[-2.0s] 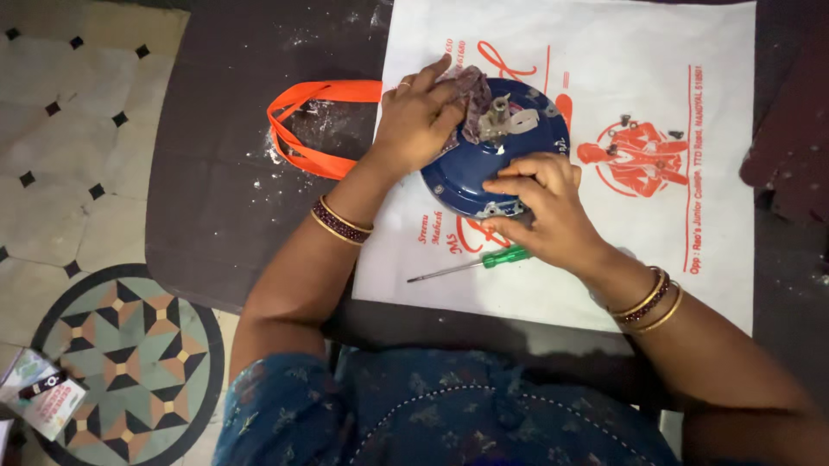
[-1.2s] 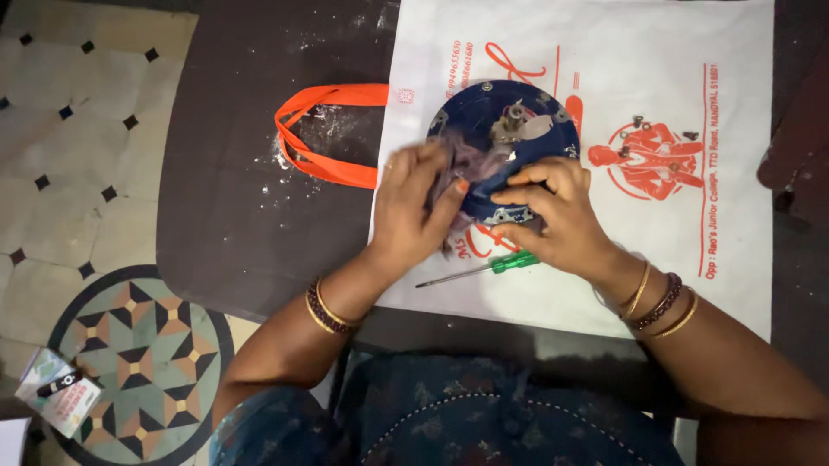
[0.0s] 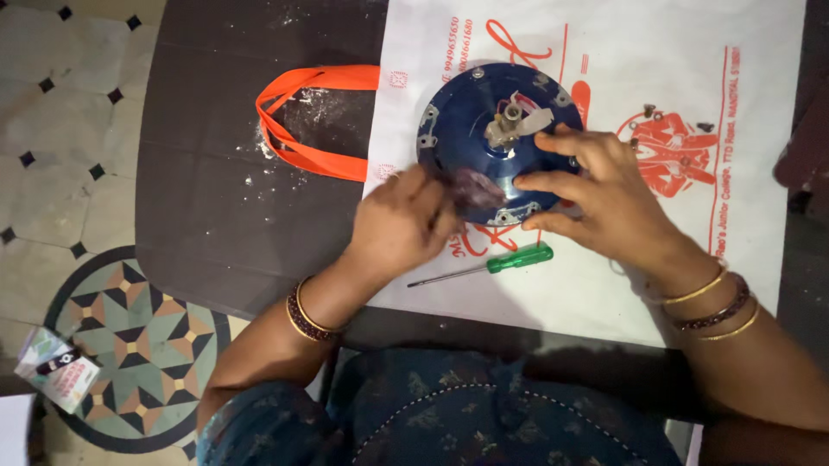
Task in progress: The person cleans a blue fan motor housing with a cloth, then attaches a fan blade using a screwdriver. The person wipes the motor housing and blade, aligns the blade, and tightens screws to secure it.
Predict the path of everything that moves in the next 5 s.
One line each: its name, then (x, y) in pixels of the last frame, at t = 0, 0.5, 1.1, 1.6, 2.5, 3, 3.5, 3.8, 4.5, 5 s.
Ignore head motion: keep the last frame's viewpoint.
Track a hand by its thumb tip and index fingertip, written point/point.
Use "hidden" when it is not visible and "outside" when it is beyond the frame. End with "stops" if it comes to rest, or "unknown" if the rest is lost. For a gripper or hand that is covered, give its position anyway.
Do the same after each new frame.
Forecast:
purple checked cloth: (471, 192) (505, 241) (458, 133) (488, 163) (481, 152) (465, 173) (447, 134) (486, 192) (474, 209) (521, 175)
left hand: (451, 207)/(441, 201) (485, 255)/(479, 250) (452, 172)/(438, 151) (488, 212)/(478, 162) (479, 182)/(458, 121) (509, 229)/(508, 162) (465, 155)/(441, 101) (509, 245)/(516, 192) (471, 220)/(459, 181) (478, 233)/(469, 125)
right hand: (529, 239)/(519, 195) (516, 230)/(515, 182) (503, 223)/(507, 172) (502, 227)/(518, 161) (511, 220)/(517, 170) (508, 214)/(519, 173) (519, 219)/(515, 173) (522, 207)/(541, 192) (511, 276)/(524, 242) (497, 231)/(486, 206)

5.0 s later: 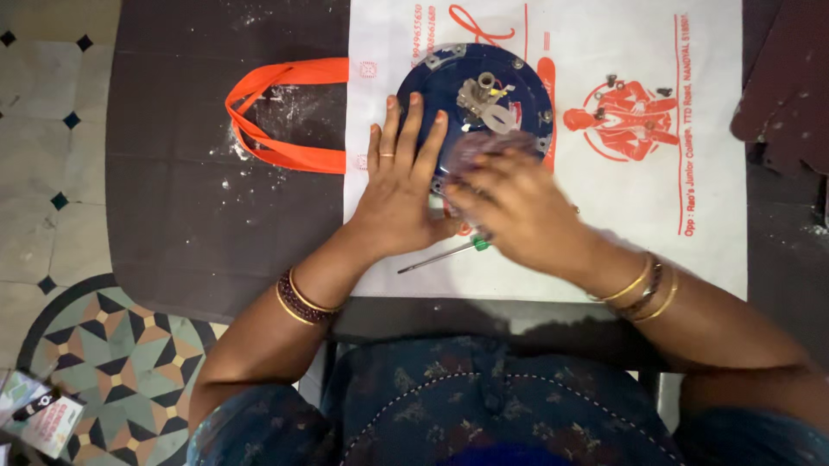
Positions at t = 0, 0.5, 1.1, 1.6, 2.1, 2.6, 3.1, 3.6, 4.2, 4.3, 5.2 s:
purple checked cloth: (490, 158) (511, 209) (517, 182) (482, 166) (516, 168) (478, 167) (477, 171) (531, 161) (576, 106) (576, 117) (516, 48)
green-handled screwdriver: (470, 245) (470, 245) (470, 245) (470, 245) (470, 245) (470, 245) (470, 245) (470, 245) (504, 338) (506, 341) (477, 234)
left hand: (456, 221)/(434, 113) (466, 221)/(428, 112) (463, 217)/(426, 107) (462, 210)/(422, 102) (468, 219)/(421, 107) (461, 208)/(420, 102) (461, 198)/(423, 104) (466, 214)/(423, 101) (464, 339)/(461, 323) (465, 339)/(459, 329) (435, 232)/(433, 224)
right hand: (472, 217)/(458, 192) (519, 218)/(507, 202) (535, 205)/(522, 188) (490, 223)/(465, 197) (537, 201)/(517, 170) (492, 233)/(471, 202) (487, 223)/(465, 200) (548, 185)/(529, 165) (601, 122)/(594, 101) (598, 125)/(594, 101) (546, 75)/(516, 34)

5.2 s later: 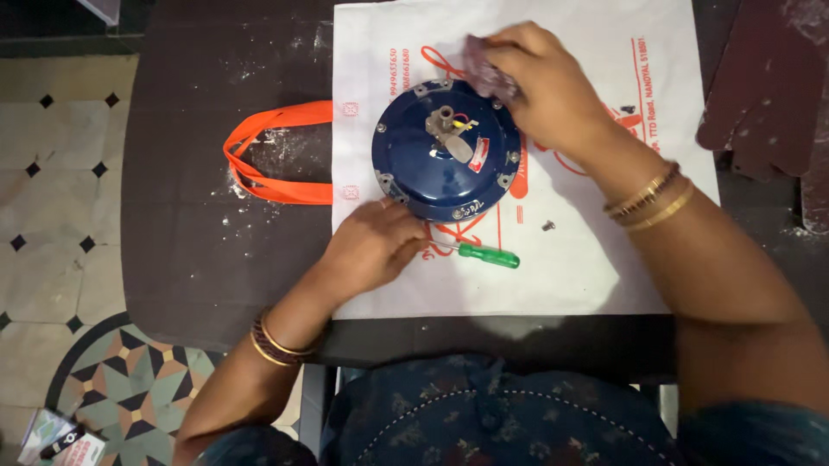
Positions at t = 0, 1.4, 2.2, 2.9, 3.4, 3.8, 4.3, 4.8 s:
blue fan motor housing: (446, 150) (431, 158) (438, 150) (448, 135) (442, 146) (439, 152) (445, 145) (459, 137)
purple checked cloth: (486, 71) (437, 114) (444, 179) (369, 113) (430, 206) (495, 160) (503, 140) (441, 200)
left hand: (420, 248)/(418, 241) (450, 191)/(404, 119) (371, 147)/(355, 116) (359, 159)/(352, 102) (364, 158)/(359, 101) (370, 160)/(369, 106) (371, 144)/(355, 125) (395, 154)/(385, 125)
right hand: (517, 94)/(484, 59) (486, 160)/(447, 141) (451, 212)/(445, 188) (375, 173)/(365, 119) (472, 234)/(438, 207) (499, 209)/(497, 168) (496, 191)/(512, 139) (450, 248)/(419, 216)

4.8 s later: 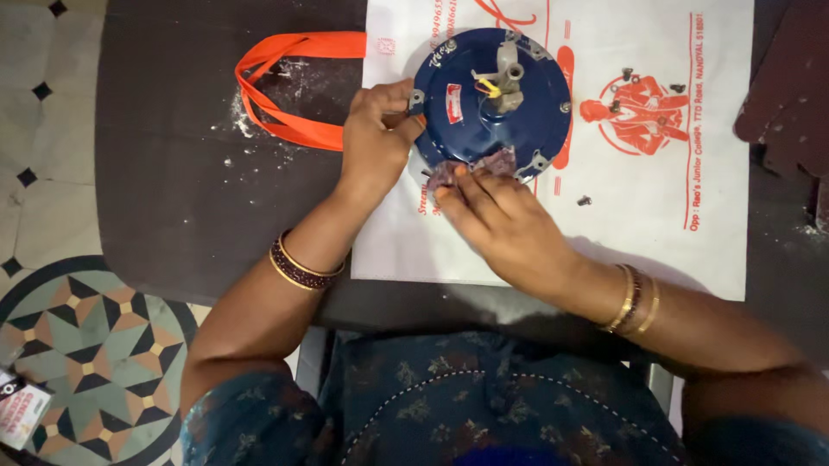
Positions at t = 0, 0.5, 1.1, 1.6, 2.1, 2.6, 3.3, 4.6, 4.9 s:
blue fan motor housing: (491, 107) (482, 112) (486, 110) (481, 121) (488, 116) (491, 110) (494, 119) (490, 117) (481, 119)
purple checked cloth: (471, 172) (423, 197) (507, 152) (543, 153) (560, 78) (489, 166) (504, 151) (540, 128) (555, 93)
left hand: (417, 120)/(410, 87) (409, 124)/(396, 88) (428, 162)/(431, 64) (458, 210)/(444, 80) (497, 205)/(458, 87) (479, 184)/(461, 91) (468, 216)/(458, 82) (482, 207)/(449, 87) (441, 124)/(405, 49)
right hand: (474, 224)/(447, 188) (448, 250)/(410, 241) (508, 220)/(481, 201) (538, 189)/(528, 162) (537, 125)/(548, 89) (483, 232)/(459, 204) (518, 208)/(485, 188) (525, 178)/(504, 145) (551, 160)/(532, 114)

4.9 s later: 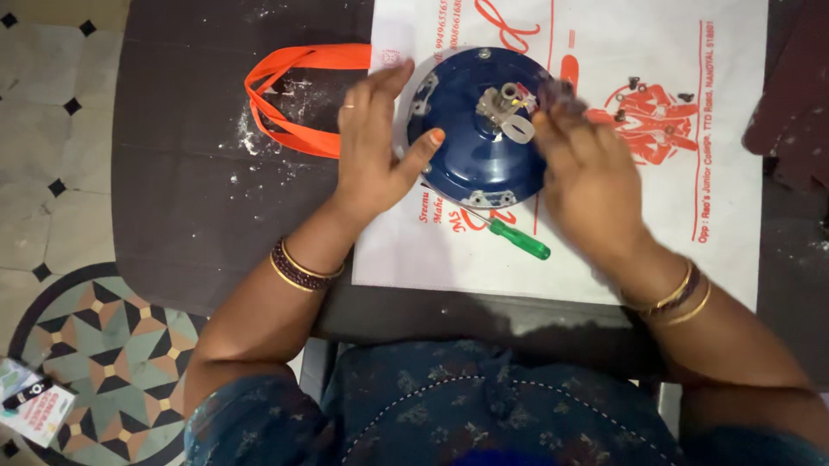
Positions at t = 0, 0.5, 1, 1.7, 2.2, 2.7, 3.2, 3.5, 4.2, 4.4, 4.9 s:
purple checked cloth: (557, 101) (556, 124) (510, 170) (519, 146) (505, 189) (563, 122) (555, 113) (522, 160) (562, 147) (531, 191) (533, 171)
left hand: (444, 132)/(408, 60) (449, 146)/(441, 109) (448, 146)/(434, 87) (430, 139)/(433, 89) (469, 183)/(458, 104) (462, 172)/(441, 88) (444, 140)/(413, 90) (442, 138)/(431, 78) (456, 213)/(451, 129) (477, 217)/(459, 115) (462, 222)/(469, 121)
right hand: (554, 167)/(534, 122) (557, 169)/(535, 120) (496, 229)/(463, 195) (505, 201)/(484, 168) (482, 245)/(459, 218) (535, 173)/(527, 141) (531, 144)/(536, 115) (492, 222)/(476, 189) (552, 161)/(559, 150) (532, 217)/(539, 203) (477, 238)/(486, 194)

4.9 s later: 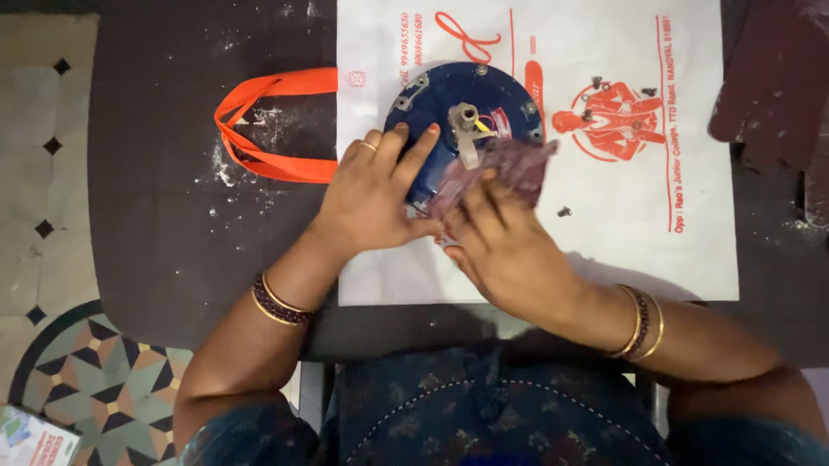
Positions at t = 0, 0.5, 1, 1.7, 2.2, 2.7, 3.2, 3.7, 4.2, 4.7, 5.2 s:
purple checked cloth: (500, 173) (531, 88) (493, 140) (491, 143) (498, 161) (486, 151) (481, 159) (485, 163) (480, 165) (513, 152) (518, 167)
left hand: (439, 229)/(433, 130) (428, 223)/(420, 119) (455, 227)/(411, 109) (449, 221)/(395, 98) (446, 208)/(417, 112) (444, 196)/(395, 94) (450, 204)/(400, 97) (452, 220)/(397, 97) (442, 199)/(402, 100) (443, 221)/(407, 103) (475, 233)/(452, 133)
right hand: (452, 245)/(456, 200) (535, 143)/(520, 102) (494, 151)/(494, 125) (502, 172)/(478, 163) (451, 227)/(443, 190) (411, 246)/(407, 178) (436, 262)/(415, 203) (495, 254)/(465, 213) (449, 227)/(425, 190) (538, 193)/(510, 190) (487, 222)/(464, 201)

